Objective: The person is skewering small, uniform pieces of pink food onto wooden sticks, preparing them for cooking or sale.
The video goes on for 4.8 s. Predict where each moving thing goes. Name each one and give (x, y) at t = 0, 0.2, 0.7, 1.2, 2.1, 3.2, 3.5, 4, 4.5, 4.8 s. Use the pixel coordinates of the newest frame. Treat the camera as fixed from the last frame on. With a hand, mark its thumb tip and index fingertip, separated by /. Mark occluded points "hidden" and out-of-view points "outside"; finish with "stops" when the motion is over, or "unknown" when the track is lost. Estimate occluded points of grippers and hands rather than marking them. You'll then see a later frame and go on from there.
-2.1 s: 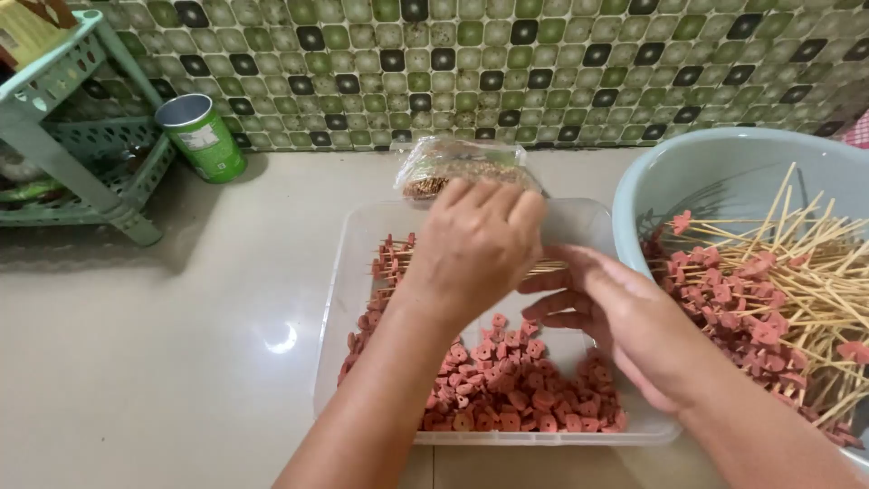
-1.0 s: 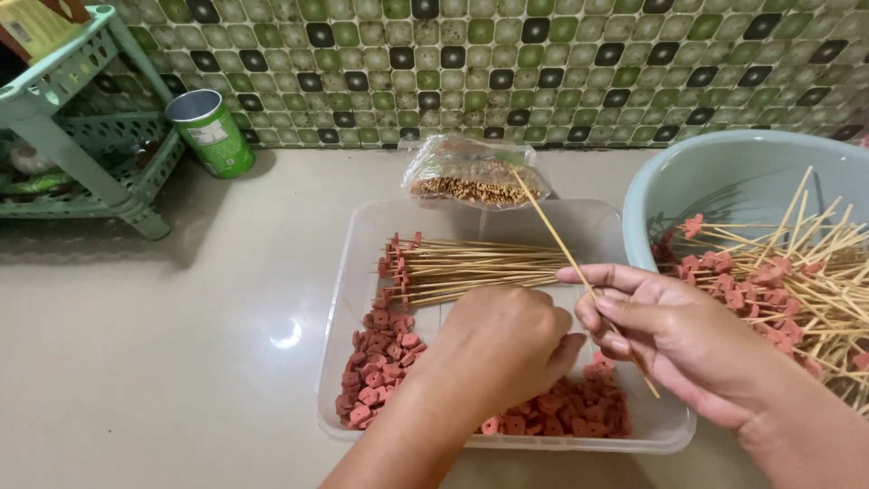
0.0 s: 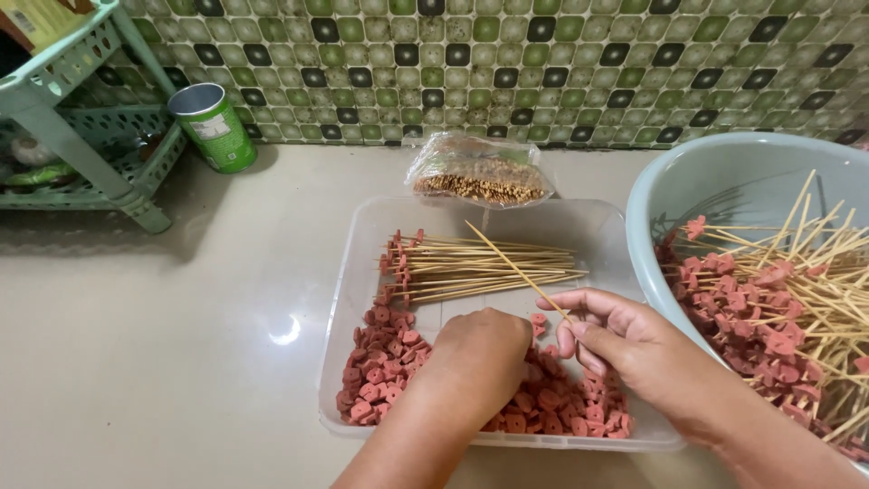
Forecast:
wooden skewer: (542, 293) (540, 294) (541, 295) (534, 301) (527, 298) (524, 301) (525, 303) (517, 307) (479, 260) hidden
left hand: (503, 360)/(510, 359) (504, 361)/(516, 365) (530, 369)/(522, 378) (510, 353)/(530, 356) (446, 237)/(434, 221) (451, 237)/(438, 217) (432, 227)/(431, 216) (484, 285)/(487, 285) (394, 251)/(422, 247) (402, 253)/(423, 242)
right hand: (568, 320)/(536, 301) (568, 323)/(536, 305) (567, 323)/(534, 306) (567, 328)/(534, 316) (581, 345)/(539, 297) (578, 346)/(536, 301) (579, 348)/(533, 301) (561, 347)/(529, 303) (552, 345)/(527, 309) (549, 348)/(523, 315)

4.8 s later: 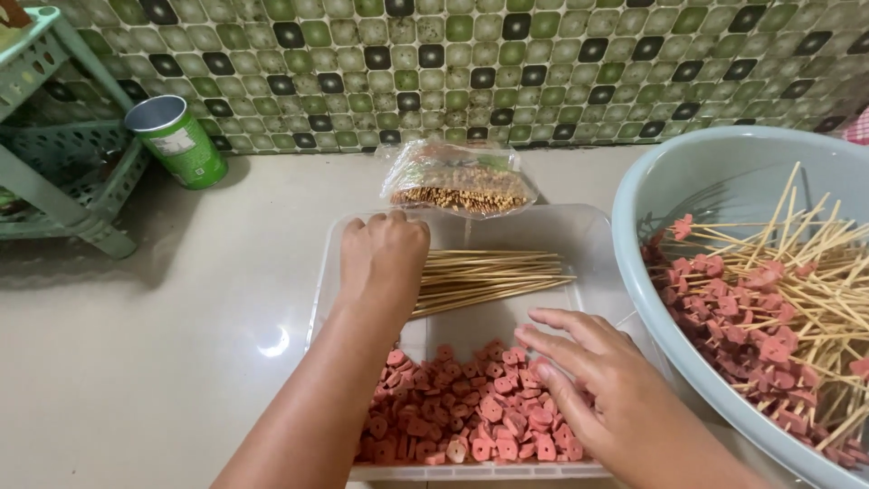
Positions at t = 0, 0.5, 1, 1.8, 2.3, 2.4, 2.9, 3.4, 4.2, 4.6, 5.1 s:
wooden skewer: hidden hidden hidden hidden hidden hidden hidden (409, 212) (513, 280) (506, 290) (505, 291)
left hand: (386, 268)/(408, 255) (476, 200)/(451, 227) (460, 202)/(464, 189) (444, 209)/(455, 207) (443, 199)/(447, 208) (436, 195)/(447, 202) (438, 185)/(447, 174) (276, 160)/(290, 156) (528, 412)/(526, 354) (520, 404)/(527, 393) (512, 398)/(534, 388)
right hand: (544, 370)/(516, 334) (540, 371)/(517, 341) (543, 373)/(513, 343) (543, 374)/(511, 348) (537, 384)/(507, 352) (525, 434)/(494, 383) (503, 485)/(517, 476) (542, 361)/(524, 292) (576, 330)/(540, 294) (573, 338)/(538, 304) (575, 340)/(539, 307)

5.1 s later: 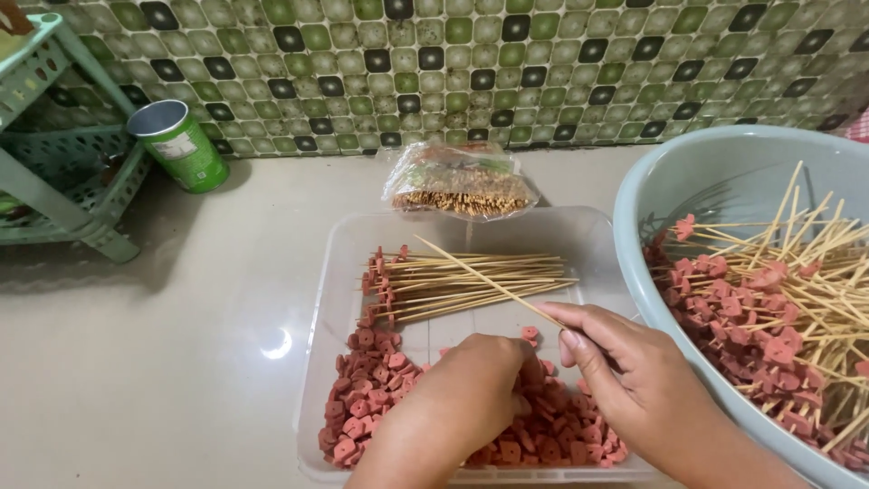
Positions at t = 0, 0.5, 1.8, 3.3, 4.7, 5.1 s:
wooden skewer: (504, 291) (497, 299) (503, 315) (511, 340) hidden hidden
pink food slice: hidden hidden (417, 269) (465, 318) hidden hidden
left hand: (511, 398)/(534, 388) (492, 360)/(514, 351) (423, 270)/(412, 247) (473, 315)/(461, 296) (461, 212)/(468, 183) (468, 225)/(465, 224)
right hand: (574, 339)/(538, 306) (574, 348)/(533, 310) (568, 368)/(525, 315) (566, 376)/(519, 335) (546, 366)/(518, 331) (547, 368)/(520, 336)

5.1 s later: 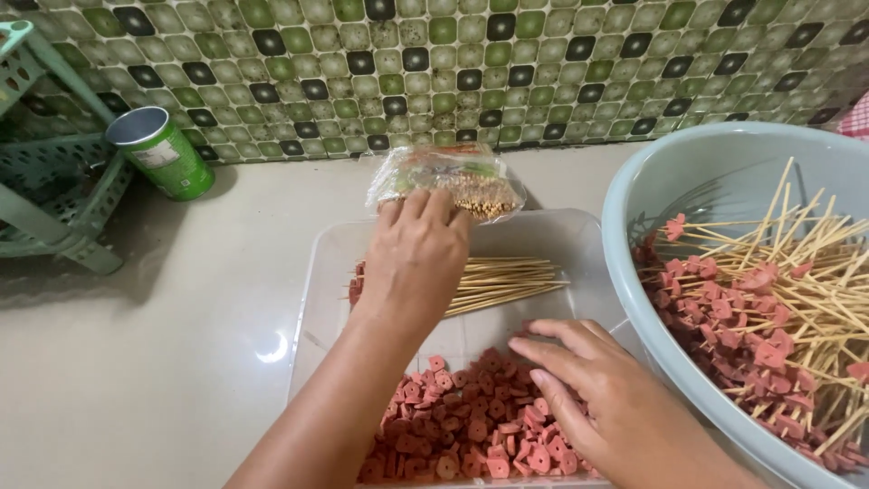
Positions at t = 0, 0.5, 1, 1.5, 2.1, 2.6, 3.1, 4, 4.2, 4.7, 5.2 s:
wooden skewer: hidden hidden hidden hidden (446, 228) (326, 257) (461, 336) (494, 344) (494, 343) (493, 333) (486, 349)
pink food slice: hidden hidden hidden hidden hidden hidden hidden hidden hidden (472, 382) (398, 314)
left hand: (456, 233)/(454, 233) (430, 239)/(439, 229) (424, 219)/(441, 220) (439, 243)/(445, 240) (442, 265)/(440, 261) (195, 289)/(207, 297) (369, 291)/(391, 305) (476, 432)/(472, 413) (448, 434)/(467, 429) (465, 379)/(468, 375) (387, 304)/(377, 290)
right hand: (538, 381)/(511, 347) (537, 383)/(507, 349) (535, 382)/(507, 343) (535, 378)/(514, 349) (555, 384)/(511, 347) (544, 379)/(515, 325) (548, 380)/(519, 327) (552, 383)/(513, 340) (553, 382)/(515, 340) (552, 375)/(512, 335) (548, 391)/(497, 342)

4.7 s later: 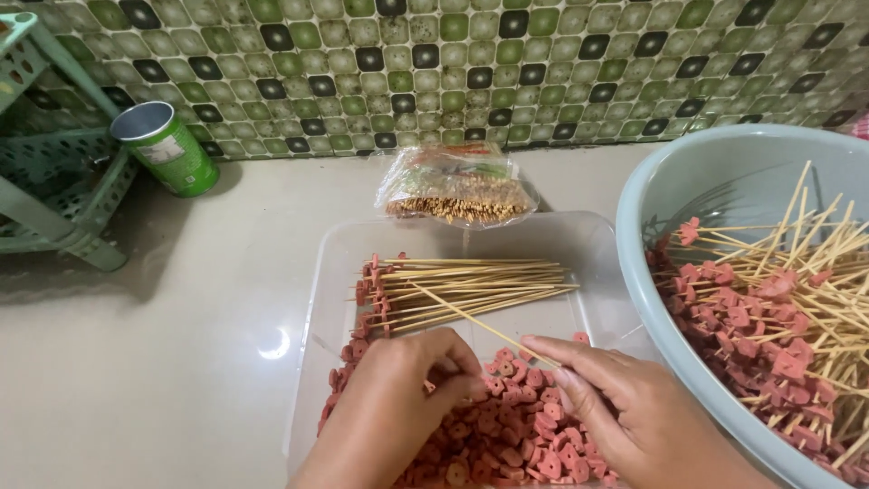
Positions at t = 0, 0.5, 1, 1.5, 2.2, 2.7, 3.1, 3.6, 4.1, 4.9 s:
wooden skewer: (501, 337) (494, 353) (495, 353) (495, 357) (495, 355) (497, 357) (497, 367) (477, 273) hidden hidden
pink food slice: (479, 387) (405, 317) (407, 318) (404, 321) (403, 315) (411, 322) hidden hidden hidden hidden
left hand: (473, 384)/(476, 380) (395, 306)/(384, 292) (396, 310)/(383, 296) (398, 310)/(382, 293) (391, 305)/(381, 284) (400, 309)/(388, 285) (460, 362)/(468, 346) (419, 260)/(430, 276) (417, 282)/(435, 271) (427, 236)/(438, 225)
right hand: (561, 381)/(521, 339) (557, 397)/(506, 347) (559, 397)/(512, 349) (556, 396)/(507, 353) (559, 394)/(509, 349) (560, 395)/(509, 350) (558, 401)/(512, 354) (561, 388)/(525, 348) (559, 388)/(523, 351) (562, 388)/(522, 357)

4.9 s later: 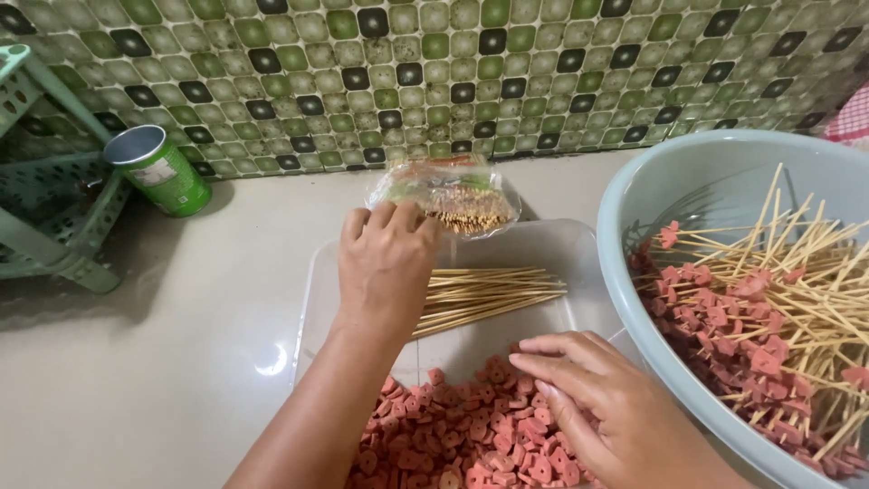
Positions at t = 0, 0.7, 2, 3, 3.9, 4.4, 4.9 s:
wooden skewer: hidden hidden (455, 247) (542, 372) (506, 369) (488, 368) (493, 361)
left hand: (416, 246)/(426, 235) (449, 235)/(452, 236) (543, 286)/(530, 222) (626, 431)/(596, 338) (549, 347)/(510, 400) (506, 427)/(496, 401) (505, 418)/(501, 416)
right hand: (549, 390)/(510, 362) (546, 393)/(507, 363) (556, 384)/(534, 305) (563, 397)/(548, 393) (546, 411)/(502, 379) (544, 398)/(495, 358) (547, 388)/(507, 359)

